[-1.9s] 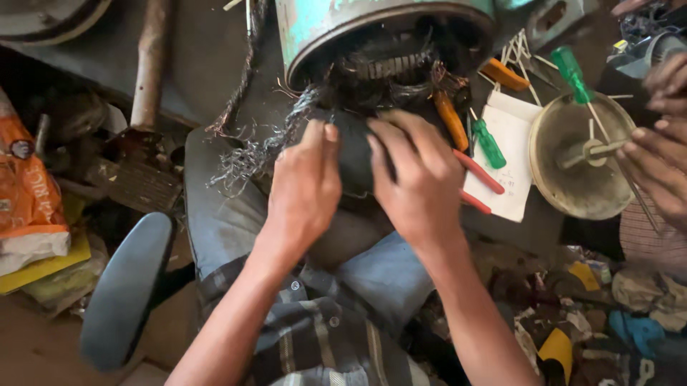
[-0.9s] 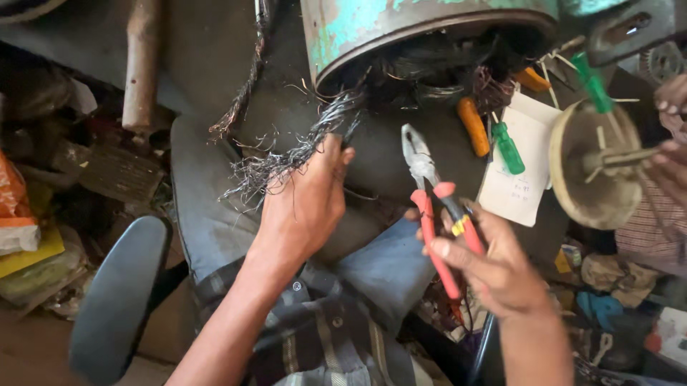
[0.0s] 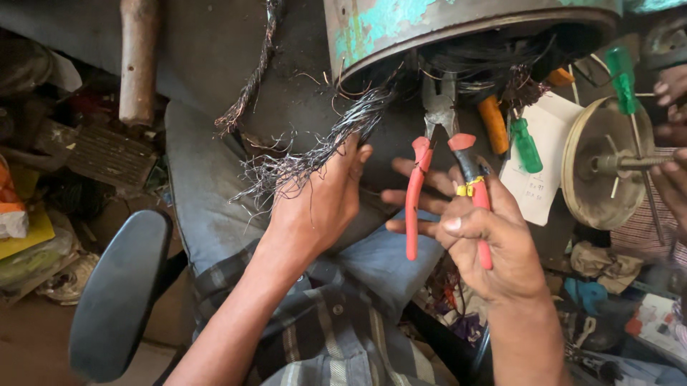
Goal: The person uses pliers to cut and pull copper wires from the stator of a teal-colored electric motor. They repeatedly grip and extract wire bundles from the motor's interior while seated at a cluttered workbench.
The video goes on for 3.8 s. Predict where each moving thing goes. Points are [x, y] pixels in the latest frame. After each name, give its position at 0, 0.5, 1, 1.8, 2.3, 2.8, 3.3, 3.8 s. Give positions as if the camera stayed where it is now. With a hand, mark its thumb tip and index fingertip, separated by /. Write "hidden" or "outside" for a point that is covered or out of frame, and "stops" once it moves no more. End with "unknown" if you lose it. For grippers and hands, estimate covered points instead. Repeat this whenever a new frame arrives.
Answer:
red-handled pliers: [442, 146] [415, 163] [463, 178] [498, 203] [502, 216] [489, 207] [481, 216] [473, 223]
frayed silvery wire bundle: [311, 157] [311, 159] [306, 159] [293, 148] stops
left hand: [360, 168]/[356, 140] [365, 165]/[355, 138] [365, 167]/[350, 134] [400, 134]/[414, 66] [392, 100]/[416, 42] [424, 104]/[421, 75] [411, 99]/[411, 93] [401, 87]/[408, 75]
right hand: [460, 227]/[436, 145] [429, 201]/[421, 157] [458, 235]/[449, 201] [467, 237]/[467, 210] [468, 245]/[464, 210] [461, 241]/[457, 210] [456, 247]/[453, 208] [450, 248]/[449, 224]

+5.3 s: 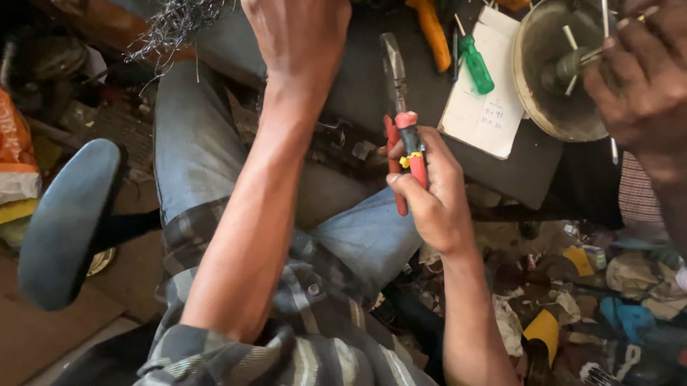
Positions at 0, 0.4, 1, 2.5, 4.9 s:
red-handled pliers: [401, 122] [389, 128] [398, 119] [361, 68] [378, 117]
right hand: [397, 177]/[397, 154] [390, 180]/[380, 136] [397, 171]/[393, 117] [357, 127]/[349, 87] [390, 177]/[368, 124]

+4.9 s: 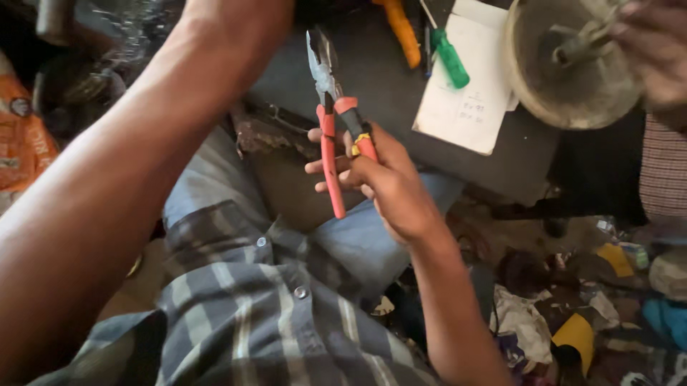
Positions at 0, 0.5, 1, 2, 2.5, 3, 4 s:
red-handled pliers: [336, 110] [328, 106] [328, 103] [315, 56] [309, 53] [315, 60] [319, 52]
right hand: [351, 173]/[330, 119] [345, 169]/[324, 111] [347, 167]/[323, 107] [312, 113]/[308, 83] [308, 110]/[318, 78] [338, 125]/[312, 79] [346, 111]/[315, 73]

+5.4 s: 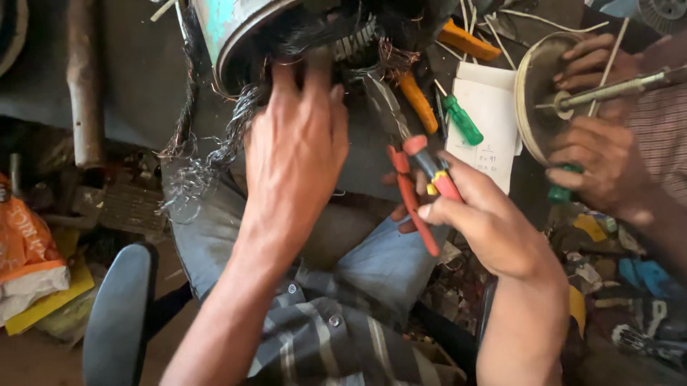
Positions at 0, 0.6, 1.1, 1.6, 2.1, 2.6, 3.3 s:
red-handled pliers: [407, 150] [405, 146] [370, 116] [369, 117] [368, 113] [358, 119] [368, 114]
left hand: [336, 88]/[320, 45] [332, 126]/[329, 66] [312, 77]/[304, 70] [315, 88]/[304, 79] [316, 90]/[306, 80] [317, 82]/[305, 82] [315, 83]/[305, 86]
right hand: [430, 207]/[404, 150] [428, 202]/[401, 150] [413, 157]/[372, 130] [416, 155]/[373, 147] [401, 154]/[368, 132] [373, 170]/[373, 149] [407, 162]/[358, 142]

